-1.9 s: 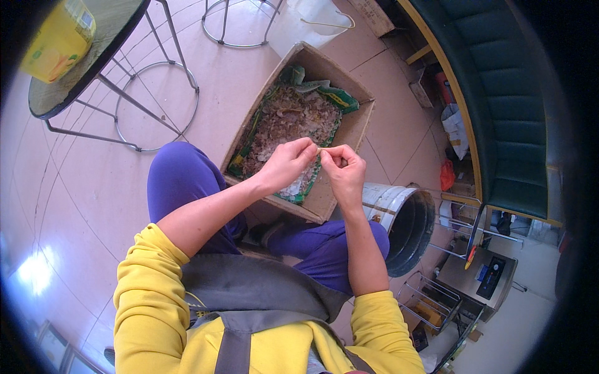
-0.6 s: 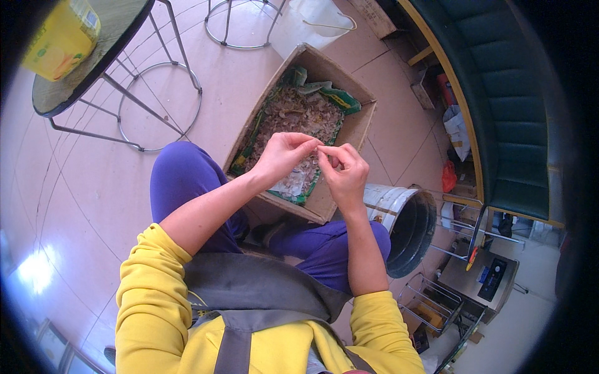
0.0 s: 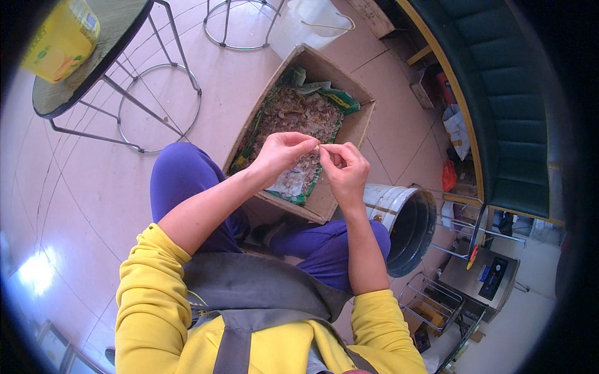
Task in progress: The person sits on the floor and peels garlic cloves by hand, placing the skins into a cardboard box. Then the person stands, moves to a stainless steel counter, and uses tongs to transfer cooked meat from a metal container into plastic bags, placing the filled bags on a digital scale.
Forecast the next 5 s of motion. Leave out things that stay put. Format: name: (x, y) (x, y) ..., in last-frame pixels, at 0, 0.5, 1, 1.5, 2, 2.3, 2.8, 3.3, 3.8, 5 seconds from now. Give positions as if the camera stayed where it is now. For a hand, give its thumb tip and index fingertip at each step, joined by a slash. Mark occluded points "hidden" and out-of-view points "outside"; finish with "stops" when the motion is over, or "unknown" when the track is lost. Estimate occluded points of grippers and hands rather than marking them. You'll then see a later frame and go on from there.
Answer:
left hand: (314, 141)/(316, 144) (314, 137)/(313, 146) (310, 136)/(313, 144) (313, 140)/(313, 144) (312, 144)/(312, 148) (319, 145)/(318, 148) (312, 141)/(316, 145) (310, 140)/(307, 138) (296, 122)/(297, 135) (309, 129)/(311, 139)

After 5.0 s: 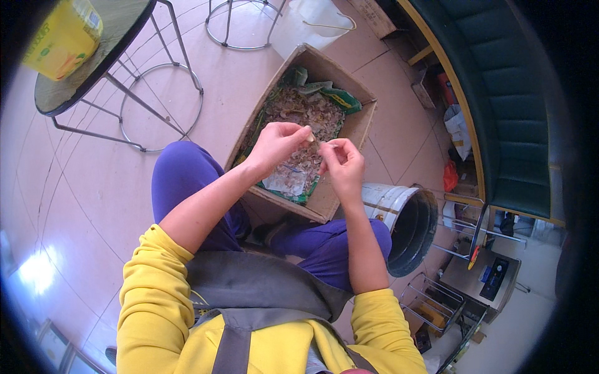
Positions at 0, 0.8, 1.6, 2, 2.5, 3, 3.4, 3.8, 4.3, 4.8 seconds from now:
garlic clove: (311, 137) (312, 146) hidden hidden (315, 139) (315, 143) (316, 143) (313, 138) (314, 141) (323, 139)
left hand: (310, 129)/(312, 139) (313, 142)/(307, 153) (312, 138)/(310, 154) (313, 151)/(305, 151) (312, 127)/(306, 150) (314, 131)/(301, 151) (317, 129)/(302, 152) (312, 125)/(301, 149) (313, 131)/(307, 154) (318, 135)/(317, 147)
right hand: (324, 145)/(325, 149) (314, 149)/(314, 156) (314, 141)/(315, 150) (321, 142)/(317, 158) (323, 141)/(321, 138) (322, 149)/(320, 148) (322, 146)/(321, 148) (323, 144)/(322, 142) stops

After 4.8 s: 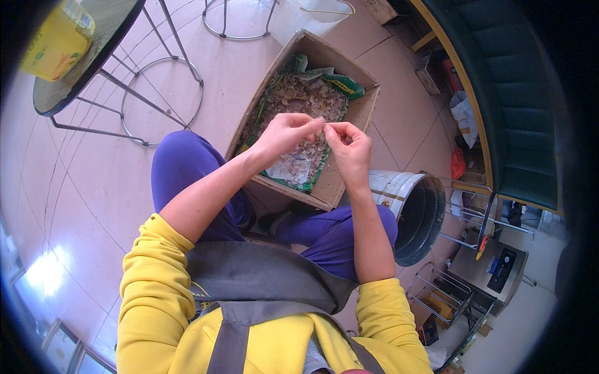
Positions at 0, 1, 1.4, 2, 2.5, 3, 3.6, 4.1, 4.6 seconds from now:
left hand: (318, 120)/(319, 132) (316, 135)/(309, 136) (311, 130)/(310, 143) (310, 123)/(305, 130) (310, 126)/(305, 130) (313, 119)/(309, 137) (320, 124)/(317, 139) (313, 128)/(307, 129) (313, 124)/(308, 127)
right hand: (326, 128)/(325, 126) (323, 127)/(320, 139) (312, 132)/(316, 139) (320, 125)/(318, 128) (323, 133)/(324, 132) (326, 127)/(326, 123) (326, 128)/(326, 123) (319, 134)/(322, 135) (320, 132)/(323, 129)

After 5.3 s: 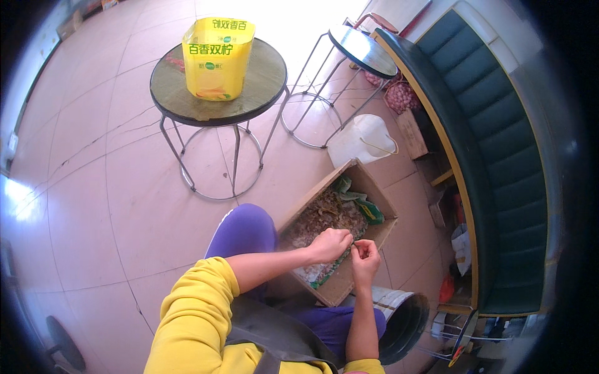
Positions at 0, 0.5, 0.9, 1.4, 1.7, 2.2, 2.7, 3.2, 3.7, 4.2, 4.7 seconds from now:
left hand: (350, 236)/(343, 242) (349, 249)/(345, 248) (341, 262)/(341, 257) (342, 253)/(338, 258) (351, 237)/(346, 241) (350, 241)/(346, 242) (348, 236)/(352, 240) (348, 236)/(346, 245) (352, 241)/(350, 248) (348, 239)/(349, 243) (347, 241)/(349, 241)
right hand: (354, 244)/(357, 245) (358, 244)/(347, 251) (350, 249)/(342, 257) (346, 248)/(343, 252) (355, 238)/(348, 242) (350, 242)/(343, 248) (356, 244)/(360, 236) (351, 246)/(355, 242) stops

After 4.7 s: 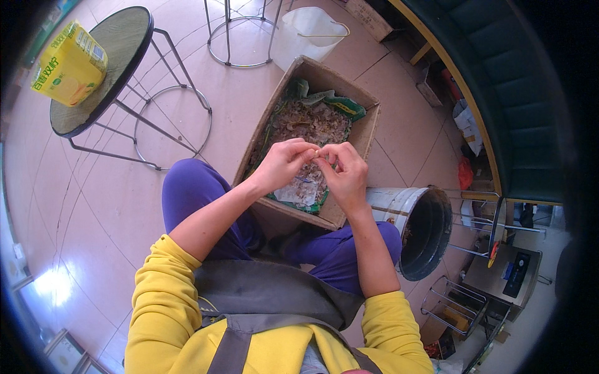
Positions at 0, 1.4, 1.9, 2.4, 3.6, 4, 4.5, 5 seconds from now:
garlic clove: (316, 152) (314, 149) (308, 144) (313, 152) (310, 154) hidden hidden hidden
left hand: (312, 153)/(316, 151) (312, 146)/(315, 157) (305, 137)/(314, 151) (310, 140)/(311, 164) (311, 150)/(314, 161) (287, 131)/(295, 142) (284, 134)/(293, 130) (279, 140)/(285, 142)
right hand: (319, 159)/(323, 154) (326, 155)/(328, 148) (326, 155)/(330, 152) (320, 154)/(317, 149) (315, 157)/(310, 157) (320, 156)/(316, 149) (298, 172)/(299, 173) (287, 170)/(287, 168)

